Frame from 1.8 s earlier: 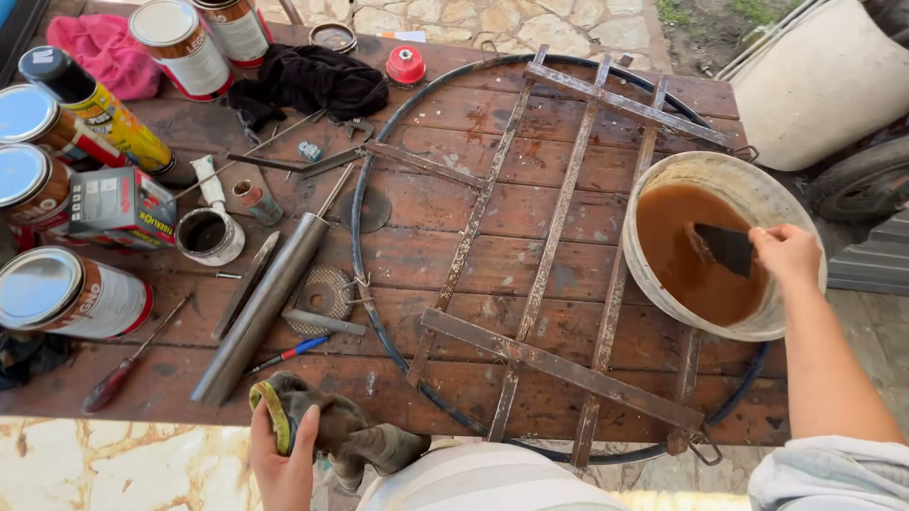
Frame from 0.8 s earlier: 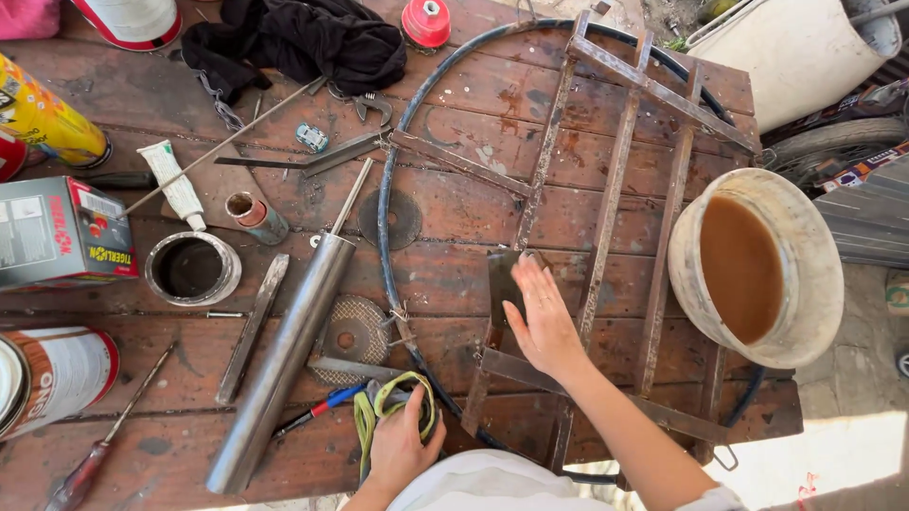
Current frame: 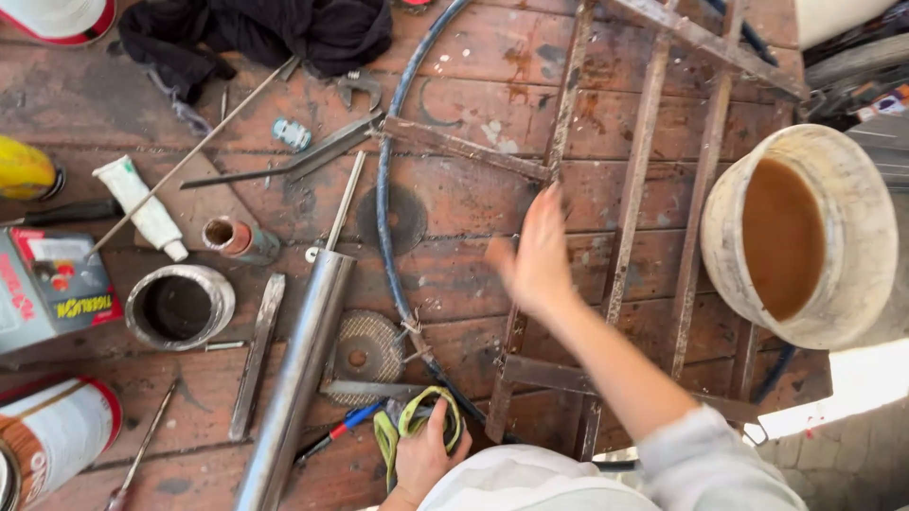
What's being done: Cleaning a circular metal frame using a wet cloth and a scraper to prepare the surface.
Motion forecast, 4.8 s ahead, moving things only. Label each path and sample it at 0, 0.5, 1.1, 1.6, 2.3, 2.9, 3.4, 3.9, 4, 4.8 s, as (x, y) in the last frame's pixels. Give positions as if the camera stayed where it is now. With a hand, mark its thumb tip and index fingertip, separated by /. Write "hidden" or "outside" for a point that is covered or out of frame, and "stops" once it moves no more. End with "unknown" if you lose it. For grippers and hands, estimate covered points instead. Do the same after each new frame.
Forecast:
dark sandpaper piece: (544, 243) (546, 222) (549, 209) (553, 197) (557, 203) (554, 233) (534, 280) (553, 219) (526, 282) (537, 256)
grey cloth with green edging: (415, 433) (414, 434) (417, 432) (419, 428) (424, 443) (429, 456) (422, 453) stops
left hand: (465, 429)/(442, 397) (464, 430)/(442, 399) (466, 430)/(445, 399) (467, 425)/(443, 394) (461, 419)/(440, 399) (455, 418)/(428, 414) stops
right hand: (489, 242)/(537, 195) (487, 284)/(528, 220) (502, 303)/(527, 229) (511, 253)/(538, 188) (521, 246)/(543, 188) (535, 295)/(540, 249) (553, 343)/(534, 287) (548, 271)/(543, 207) (544, 327)/(524, 268) (544, 304)/(534, 251)

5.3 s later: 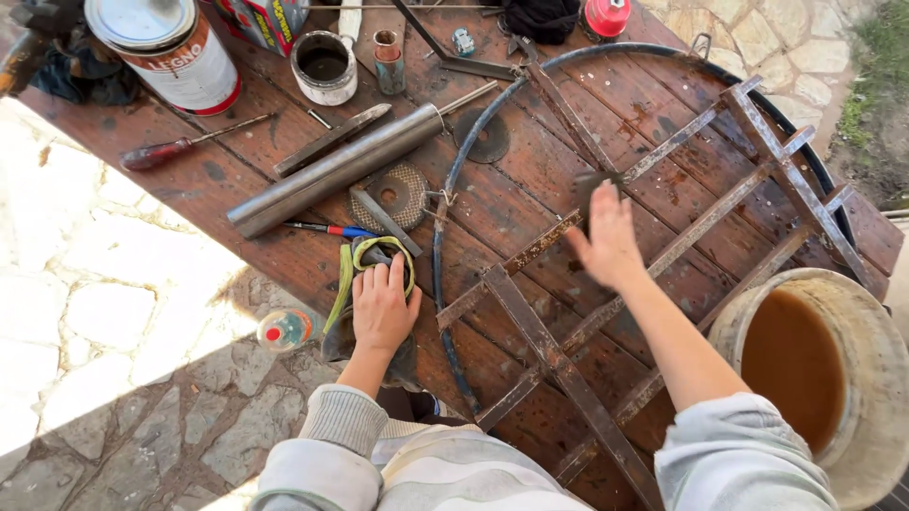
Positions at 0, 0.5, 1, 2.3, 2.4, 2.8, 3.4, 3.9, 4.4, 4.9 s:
dark sandpaper piece: (595, 196) (542, 242) (592, 200) (557, 231) (528, 253) (541, 241) (559, 232) (564, 229) (552, 232) (516, 253)
right hand: (564, 230)/(594, 186) (528, 295)/(535, 236) (565, 241)/(588, 192) (528, 284)/(553, 226) (510, 310)/(526, 247) (521, 285)/(534, 236) (529, 279)/(548, 229) (539, 275)/(557, 224) (526, 281)/(540, 227) (503, 310)/(508, 252)

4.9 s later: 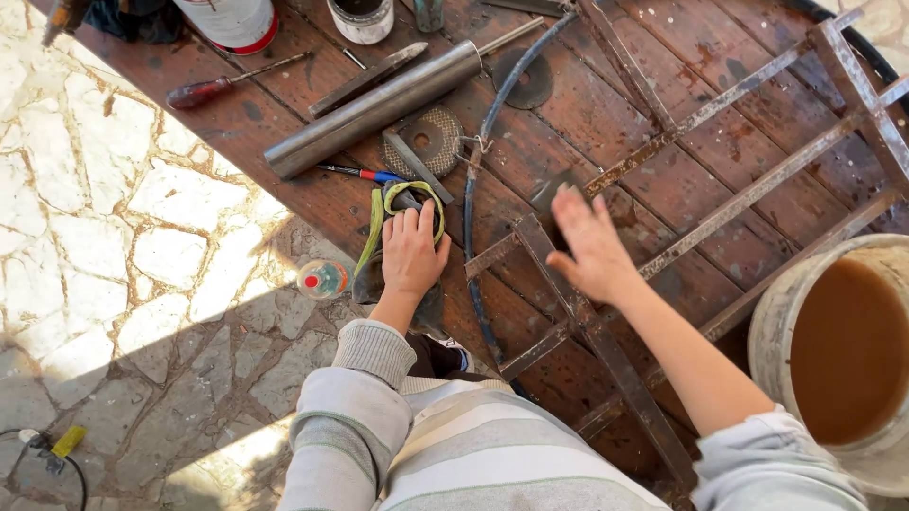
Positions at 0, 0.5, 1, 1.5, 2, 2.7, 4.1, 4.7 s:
dark sandpaper piece: (558, 200) (561, 199) (591, 183) (591, 191) (623, 168) (573, 199) (668, 132) (632, 142)
right hand: (541, 258)/(550, 199) (538, 260)/(551, 201) (560, 235)/(578, 179) (556, 246)/(578, 187) (587, 215)/(613, 166) (558, 264)/(564, 204) (627, 168)/(663, 127) (582, 190)/(626, 140)

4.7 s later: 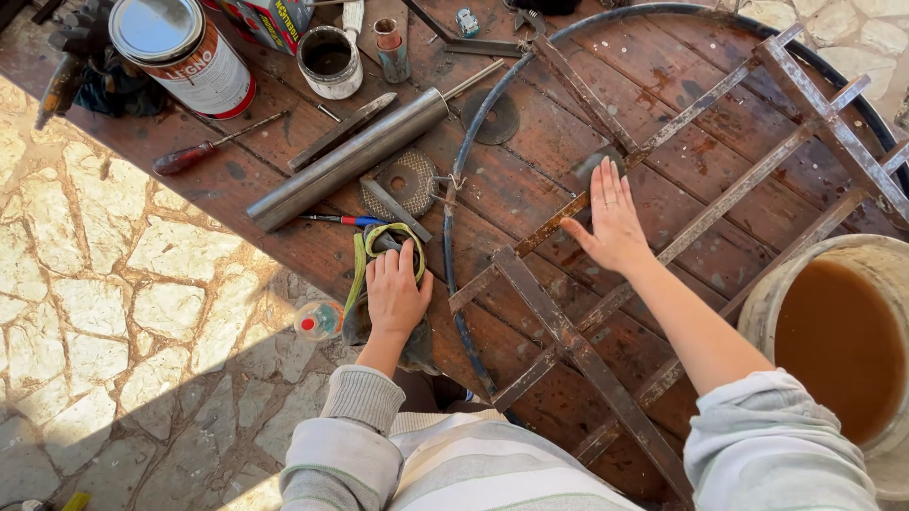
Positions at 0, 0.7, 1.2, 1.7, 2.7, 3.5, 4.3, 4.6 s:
dark sandpaper piece: (598, 170) (640, 144) (626, 148) (593, 190) (667, 128) (669, 116) (664, 117) (637, 144)
right hand: (556, 220)/(593, 168) (593, 174)/(637, 140) (582, 175)/(621, 144) (553, 246)/(589, 193) (606, 129)/(662, 125) (610, 115)/(666, 111) (601, 129)/(658, 120) (576, 149)/(632, 138)

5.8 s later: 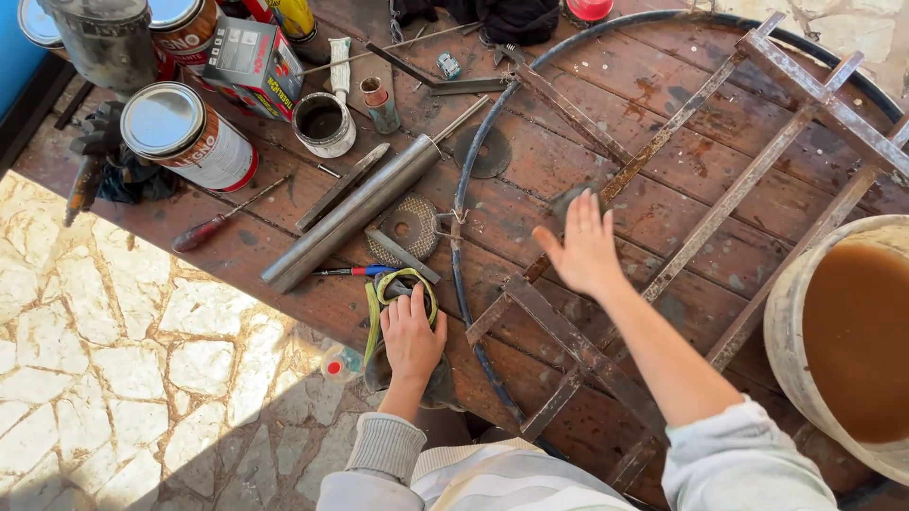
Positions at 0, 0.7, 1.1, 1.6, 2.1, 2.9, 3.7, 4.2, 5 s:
dark sandpaper piece: (574, 209) (546, 251) (579, 218) (538, 267) (573, 233) (561, 239) (627, 148) (640, 143) (622, 162)
right hand: (532, 227)/(571, 200) (536, 308)/(547, 242) (559, 261)/(577, 206) (533, 342)/(534, 267) (554, 287)/(572, 224) (549, 288)/(564, 228) (582, 167)/(644, 141) (582, 173)/(643, 140) (574, 170)/(638, 152)

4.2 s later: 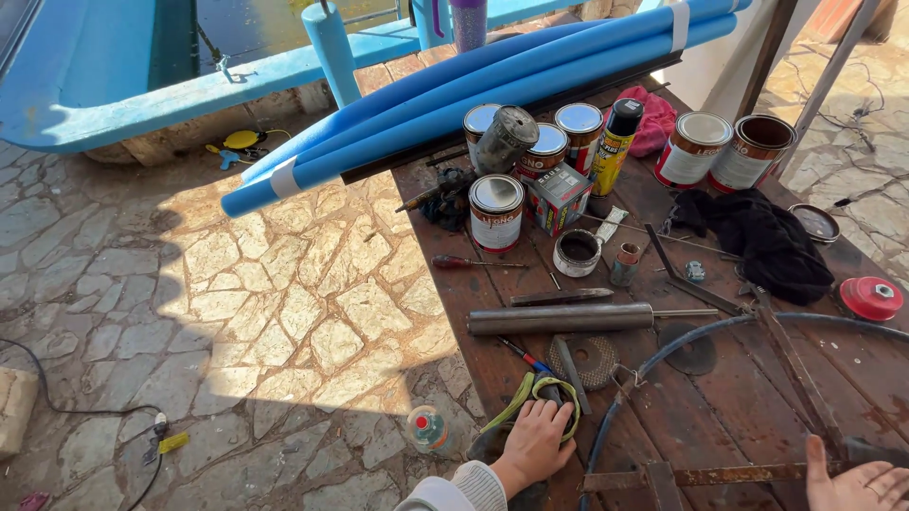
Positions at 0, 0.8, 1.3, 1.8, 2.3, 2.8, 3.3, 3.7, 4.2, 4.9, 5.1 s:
dark sandpaper piece: (872, 456) (837, 459) (784, 461) (728, 468) (695, 458) (718, 456) (743, 458) (718, 465) (743, 450) (750, 459) (772, 459)
right hand: (781, 435)/(876, 457) (773, 427)/(863, 465) (724, 455)/(800, 466) (680, 481)/(737, 462) (657, 490)/(696, 450) (679, 457)/(730, 430) (701, 473)/(747, 450) (688, 508)/(724, 455) (708, 484)/(745, 447) (722, 497)/(748, 460) (747, 495)/(771, 456)

